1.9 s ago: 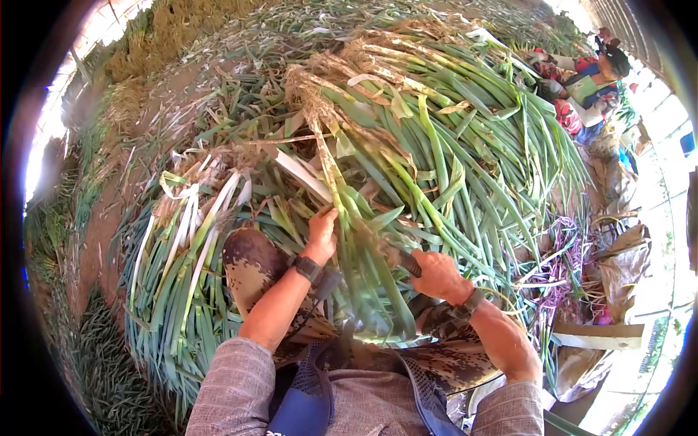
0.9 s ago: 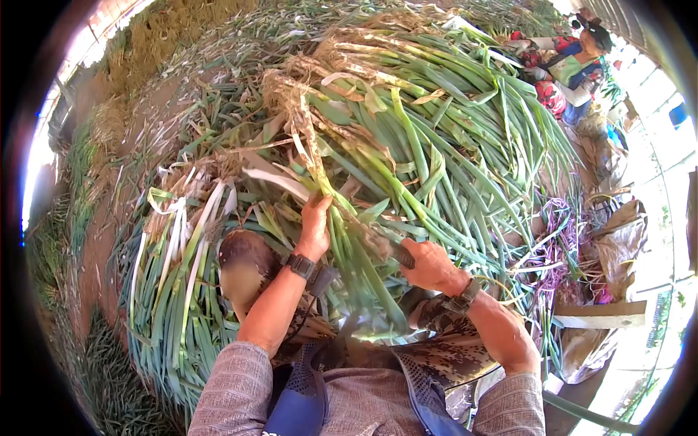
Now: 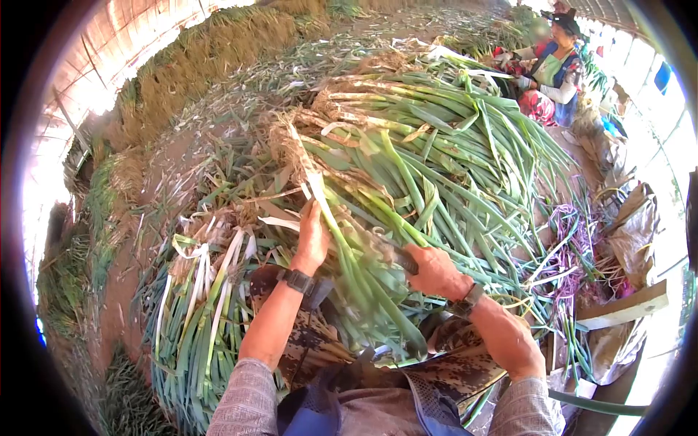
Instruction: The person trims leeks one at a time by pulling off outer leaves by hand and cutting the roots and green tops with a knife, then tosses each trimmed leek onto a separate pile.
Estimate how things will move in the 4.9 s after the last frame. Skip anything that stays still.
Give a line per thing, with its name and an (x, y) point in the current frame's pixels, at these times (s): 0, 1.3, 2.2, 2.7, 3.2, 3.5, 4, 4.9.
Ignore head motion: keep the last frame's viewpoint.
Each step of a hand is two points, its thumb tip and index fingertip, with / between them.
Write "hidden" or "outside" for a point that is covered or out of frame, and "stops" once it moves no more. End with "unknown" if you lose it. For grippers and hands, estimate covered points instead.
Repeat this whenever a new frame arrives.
black-handled trimming knife: (387, 250) (402, 216) (378, 260) (388, 262) (390, 253) (393, 250) (399, 238) (406, 213)
pair of leeks: (339, 240) (354, 234) (328, 259) (333, 245) (340, 235) (343, 236) (349, 237) (358, 231)
left hand: (319, 199)/(327, 193) (350, 204)/(357, 205) (312, 225)/(315, 225) (333, 211)/(328, 217) (323, 199)/(330, 201) (326, 198)/(338, 201) (329, 186)/(337, 187) (346, 184)/(350, 184)
right hand: (407, 267)/(406, 252) (416, 238)/(421, 225) (406, 271)/(404, 260) (417, 276)/(411, 263) (417, 268)/(412, 256) (417, 264)/(413, 252) (413, 254)/(417, 239) (418, 229)/(418, 213)

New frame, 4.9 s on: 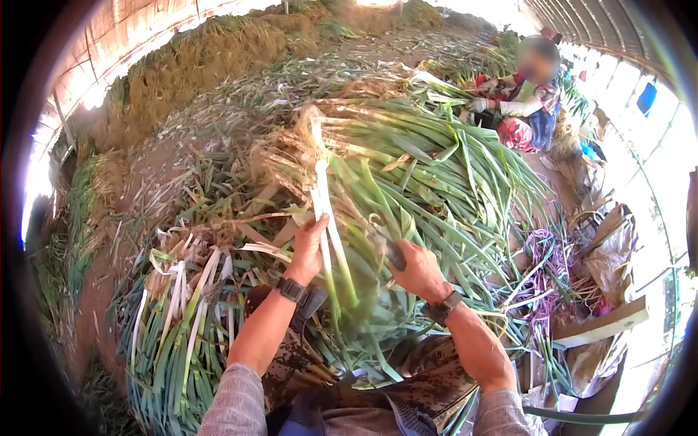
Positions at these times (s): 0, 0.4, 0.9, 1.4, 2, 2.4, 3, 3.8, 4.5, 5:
black-handled trimming knife: (384, 244) (385, 243) (376, 262) (368, 277) (371, 277) (389, 253) (390, 254) (397, 270) (388, 267) (380, 260)
pair of leeks: (336, 262) (338, 267) (330, 269) (313, 261) (73, 164) (133, 321) hidden hidden hidden hidden
leek: hidden hidden hidden hidden (342, 235) (342, 235) (350, 234) (375, 280) (370, 280) (360, 279)
left hand: (326, 213)/(329, 214) (322, 219)/(334, 226) (300, 201)/(317, 218) (265, 171)/(279, 189) (77, 150)/(68, 143) (244, 209)/(244, 213) (336, 210)/(335, 215) (363, 258)/(365, 260) (340, 236)/(350, 244) (329, 236)/(343, 249)
right hand: (395, 260)/(395, 245) (396, 261)/(395, 244) (403, 279)/(402, 266) (399, 291)/(398, 279) (393, 291)/(387, 277) (405, 273)/(410, 266) (402, 270)/(404, 258) (417, 288)/(417, 277) (409, 276)/(407, 267) (398, 276)/(398, 264)

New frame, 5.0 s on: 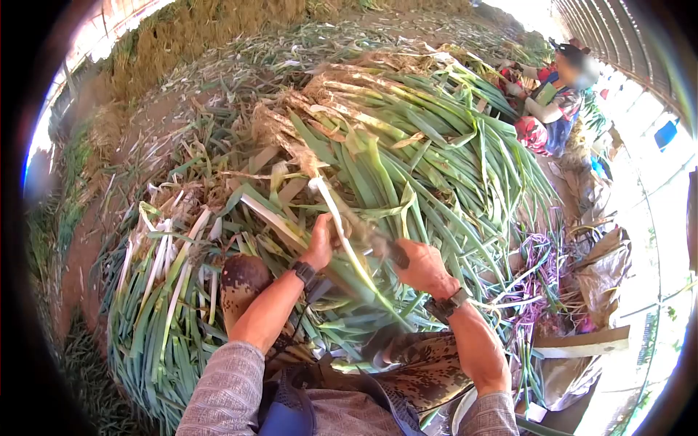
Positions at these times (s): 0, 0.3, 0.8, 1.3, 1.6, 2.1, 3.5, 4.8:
black-handled trimming knife: (380, 242) (385, 243) (376, 257) (383, 248) (382, 237) (381, 205) (369, 244) (378, 233)
leek: (354, 259) (348, 258) (330, 243) (98, 207) (131, 266) hidden hidden hidden
leek: hidden hidden hidden (345, 211) (345, 211) (345, 211) (354, 250) (357, 245)
left hand: (328, 208)/(340, 225) (322, 199)/(338, 219) (293, 187)/(299, 193) (81, 97)/(78, 106) (136, 197)/(129, 194) (324, 186)/(323, 187) (336, 231)/(341, 228) (319, 186)/(336, 198)
right hand: (396, 262)/(398, 249) (401, 261)/(403, 246) (399, 277)/(396, 258) (406, 268)/(404, 256) (400, 257)/(403, 245) (387, 229)/(393, 217) (387, 267)/(390, 255) (390, 251)/(392, 235)

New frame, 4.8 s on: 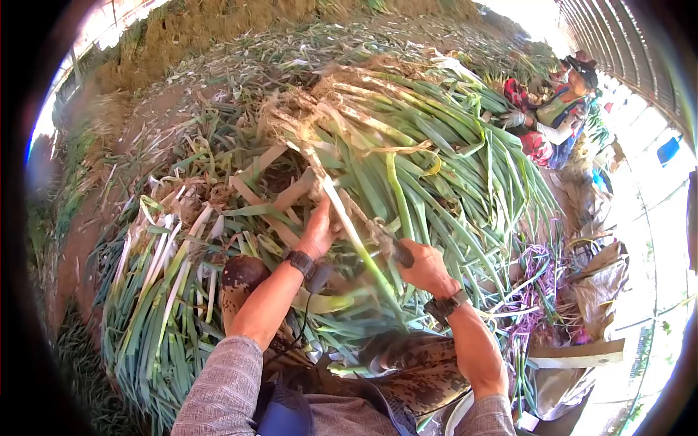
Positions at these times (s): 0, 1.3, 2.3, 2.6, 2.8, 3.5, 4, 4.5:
black-handled trimming knife: (384, 240) (369, 245) (363, 241) (367, 245) (382, 251) (435, 239) (442, 196) (463, 165)
leek: (362, 251) (327, 272) (195, 188) (92, 202) (173, 288) hidden hidden hidden
left hand: (327, 190)/(343, 202) (300, 218)/(325, 238) (113, 59)/(156, 72) (102, 139)/(98, 150) (181, 200)/(182, 198) (361, 384)/(355, 386) (414, 344)/(412, 347) (417, 185)/(416, 180)
right hand: (395, 259)/(398, 243) (387, 268)/(389, 250) (381, 263)/(381, 246) (381, 271)/(383, 251) (397, 275)/(400, 259) (449, 258)/(448, 245) (458, 223)/(456, 212) (477, 183)/(480, 174)

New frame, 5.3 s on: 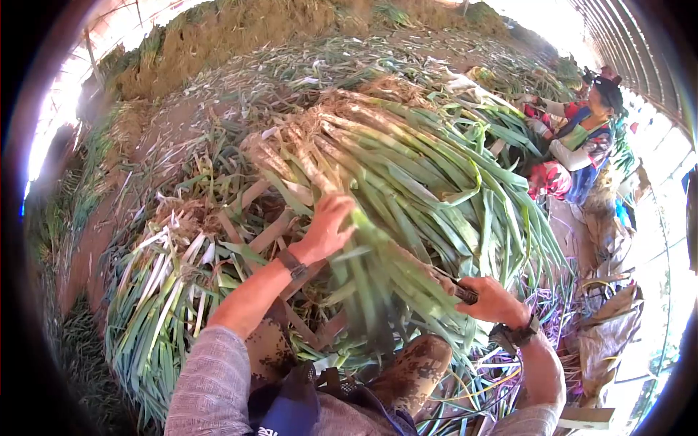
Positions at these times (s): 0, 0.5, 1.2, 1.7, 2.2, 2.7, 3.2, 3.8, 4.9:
black-handled trimming knife: (442, 281) (435, 278) (454, 271) (437, 307) (398, 295) (381, 244) (418, 340) (418, 271) (410, 351)
thick leek: (365, 227) (375, 225) (397, 227) (362, 298) (365, 310) (364, 299) (366, 310) (373, 277) (274, 227)
left hand: (352, 228)/(358, 211) (361, 212)/(358, 204) (396, 207)/(390, 210) (355, 266)/(368, 275) (363, 275)/(362, 271) (361, 276)/(356, 271) (354, 277)/(350, 270) (358, 218)/(350, 217) (237, 154)/(232, 140)
right hand: (458, 304)/(459, 285) (457, 298)/(461, 287) (467, 299)/(473, 288) (451, 334)/(457, 318) (408, 317)/(418, 305) (400, 262)/(403, 252) (434, 364)/(432, 341) (434, 295)/(438, 283) (441, 373)/(438, 355)

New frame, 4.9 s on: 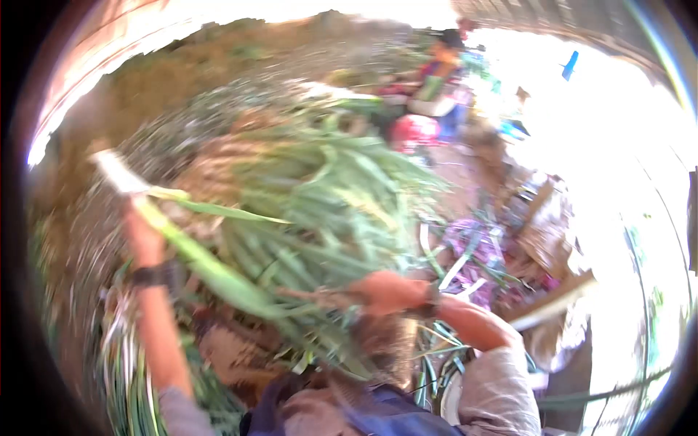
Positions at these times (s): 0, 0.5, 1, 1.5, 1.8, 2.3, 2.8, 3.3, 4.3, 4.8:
black-handled trimming knife: (327, 298) (323, 285) (272, 223) (262, 208) (279, 221) (294, 250) (270, 259) (271, 258) (270, 266) (247, 251)
thick leek: (191, 251) (55, 249) hidden hidden hidden hidden hidden hidden hidden hidden
bunch of leeks: hidden hidden (236, 244) (232, 223) (239, 239) (236, 254) (235, 259) (240, 258) (257, 274) (247, 268)
left hand: (149, 200)/(144, 191) (55, 205)/(52, 196) (187, 234)/(189, 233) (229, 198)/(224, 200) (243, 223)/(239, 224) (230, 241)/(230, 245) (219, 264)/(220, 263) (215, 240)/(211, 242) (254, 269)/(255, 269) (249, 266)/(251, 269)
right hand: (364, 305)/(353, 292) (348, 291)/(343, 280) (292, 234)/(294, 226) (281, 215)/(285, 208) (296, 226)/(297, 218) (314, 258)/(314, 248) (284, 271)/(284, 259) (286, 270)/(285, 256) (283, 270)/(286, 262) (256, 259)/(261, 250)

